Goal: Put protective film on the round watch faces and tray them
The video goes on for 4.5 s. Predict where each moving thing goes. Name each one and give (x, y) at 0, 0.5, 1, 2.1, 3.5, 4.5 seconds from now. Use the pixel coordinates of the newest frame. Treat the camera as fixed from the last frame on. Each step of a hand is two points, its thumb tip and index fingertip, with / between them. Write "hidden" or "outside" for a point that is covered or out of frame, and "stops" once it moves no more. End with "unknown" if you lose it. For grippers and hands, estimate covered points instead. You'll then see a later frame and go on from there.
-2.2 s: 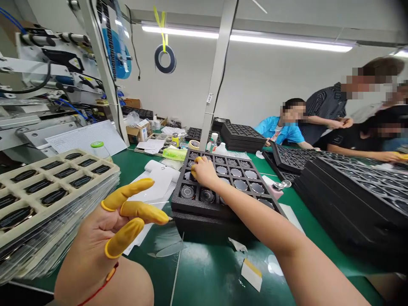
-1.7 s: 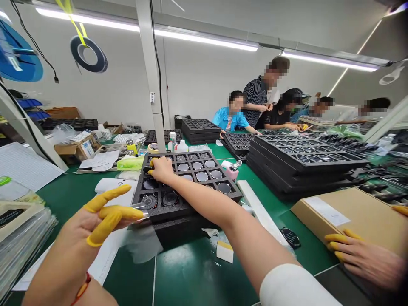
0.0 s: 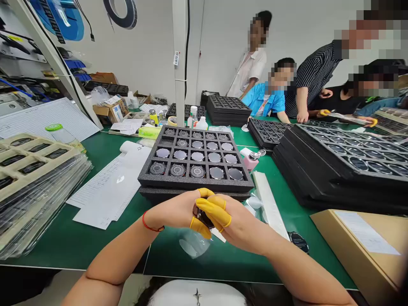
round black watch face: (203, 216) (179, 187) (198, 197) (203, 196) (199, 185) (196, 183)
small white wiping cloth: hidden (211, 212) (214, 202) (199, 208) hidden (213, 214)
clear protective film: hidden (188, 203) hidden hidden hidden (210, 192)
left hand: (210, 240)/(217, 214) (191, 207)/(189, 176) (204, 214)/(204, 186) (214, 216)/(215, 189) (209, 200)/(203, 175) (206, 199)/(198, 171)
right hand: (210, 213)/(197, 219) (216, 230)/(205, 221) (218, 209)/(210, 204) (210, 205)/(201, 208) (212, 206)/(205, 207) (210, 199)/(209, 180)

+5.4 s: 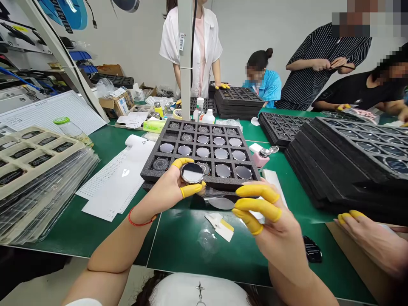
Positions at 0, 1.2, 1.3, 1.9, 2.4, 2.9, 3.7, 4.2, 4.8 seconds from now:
round black watch face: (193, 173) (212, 197) (212, 197) (212, 198) (212, 199) (212, 199) (213, 201) (213, 199) (206, 203)
clear protective film: (220, 203) (213, 198) (213, 198) (212, 199) (213, 200) (212, 200) (212, 201) (212, 199) (208, 201)
left hand: (206, 188)/(199, 165) (218, 214)/(220, 186) (218, 214)/(219, 186) (218, 216)/(220, 187) (219, 215)/(219, 186) (219, 216)/(220, 187) (219, 216)/(220, 189) (217, 218)/(221, 188) (212, 220)/(217, 198)
right hand: (237, 206)/(235, 208) (226, 193)/(224, 195) (225, 192)/(224, 194) (223, 193)/(221, 191) (223, 194)/(222, 195) (222, 196)/(223, 197) (208, 201)/(206, 199) (222, 184)/(212, 195) (202, 200)/(196, 194)

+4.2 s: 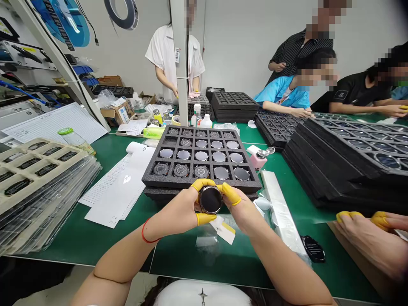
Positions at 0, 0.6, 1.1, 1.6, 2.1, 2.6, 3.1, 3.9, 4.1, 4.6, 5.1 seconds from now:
round black watch face: (210, 200) (206, 203) (171, 138) stops
round black watch face: (186, 143) (186, 143) hidden hidden hidden (186, 138) (184, 171) (209, 212) (212, 203) (212, 208) (209, 226)
clear protective film: hidden hidden (86, 235) (57, 220) (76, 215) (144, 204) (182, 209) hidden hidden hidden hidden
left hand: (216, 218)/(218, 189) (211, 221)/(215, 199) (66, 241)/(95, 211) (25, 232)/(69, 195) (52, 218)/(88, 183) (140, 182)/(150, 189) (179, 185)/(193, 171) (221, 232)/(226, 208) (222, 222)/(225, 195) (221, 225)/(223, 207) (210, 251)/(225, 220)
right hand: (219, 185)/(210, 197) (200, 201)/(195, 196) (172, 134)/(175, 133) (170, 135)/(173, 133) (169, 140)/(171, 137) (181, 140)/(186, 137) (189, 169)/(188, 165) (217, 211)/(196, 203) (218, 202)/(214, 180) (218, 204)/(208, 204) (215, 230)/(211, 239)

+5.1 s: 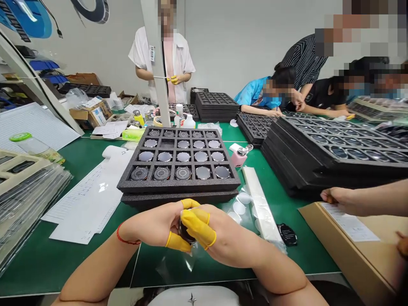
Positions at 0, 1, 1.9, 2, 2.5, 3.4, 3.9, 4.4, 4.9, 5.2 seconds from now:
round black watch face: (187, 229) (187, 232) (184, 219) (184, 218) (183, 212) (185, 201) (182, 200) (180, 194) (173, 186) (169, 184)
small white wiping cloth: hidden hidden (196, 223) (198, 221) (185, 198) (183, 217) (208, 194) (195, 195) (200, 221) (198, 221)
left hand: (189, 255)/(205, 221) (175, 302)/(205, 242) unknown
right hand: (192, 233)/(189, 243) (187, 260)/(180, 262) (193, 232)/(189, 232) (194, 226)/(192, 225) (196, 208)/(184, 201) (192, 216)/(178, 217) (212, 193)/(201, 194) (200, 198)/(191, 195) (202, 220)/(191, 216) (195, 211)/(191, 184)

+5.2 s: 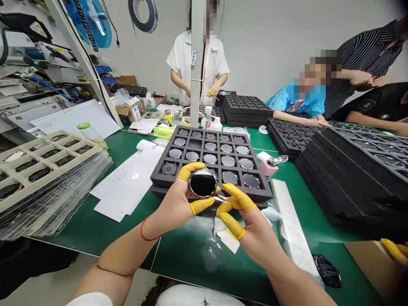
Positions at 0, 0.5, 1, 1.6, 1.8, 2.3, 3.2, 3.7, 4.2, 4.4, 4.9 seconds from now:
round black watch face: (203, 184) (168, 156) (215, 201) (204, 180) (211, 189) (208, 184) (206, 182) (206, 182) (219, 201) stops
clear protective film: (220, 199) (186, 153) (227, 183) (213, 207) (217, 210) (218, 207) (216, 207) (230, 205) (221, 202) stops
left hand: (214, 197)/(203, 167) (187, 165)/(167, 144) (224, 216)/(216, 186) (218, 196)/(208, 170) (223, 206)/(220, 182) (220, 201)/(215, 177) (214, 199)/(212, 173) (214, 198)/(212, 173) (221, 215)/(226, 191) stops
right hand: (224, 216)/(224, 187) (226, 251)/(215, 208) (234, 194)/(233, 176) (224, 208)/(220, 187) (229, 206)/(223, 199) (227, 205)/(227, 202) (227, 203)/(224, 204) (243, 211)/(244, 213) (232, 196)/(230, 199) stops

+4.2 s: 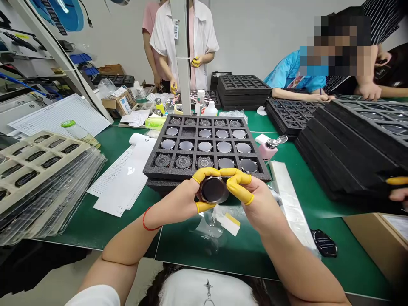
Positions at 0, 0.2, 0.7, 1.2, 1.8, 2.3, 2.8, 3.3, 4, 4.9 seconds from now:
round black watch face: (214, 190) (213, 190) (213, 191) (212, 190) (212, 190) (211, 191) (211, 190) (214, 193) (208, 182) (208, 182)
clear protective film: (215, 190) (214, 191) (214, 191) (213, 191) (213, 191) (212, 190) (211, 190) (214, 193) (208, 182) (208, 182)
left hand: (216, 203)/(221, 179) (216, 205)/(221, 182) (216, 204)/(222, 179) (216, 205)/(221, 178) (216, 205)/(220, 178) (216, 205)/(221, 181) (216, 206)/(220, 179) (219, 208)/(223, 181) (216, 197)/(212, 170) (218, 196)/(214, 169)
right hand: (225, 184)/(225, 187) (224, 185)/(224, 188) (223, 185)/(224, 189) (222, 186)/(224, 190) (221, 185)/(224, 189) (221, 187)/(222, 189) (222, 187)/(225, 186) (210, 189)/(215, 195) (208, 192)/(204, 183) (213, 192)/(204, 182)

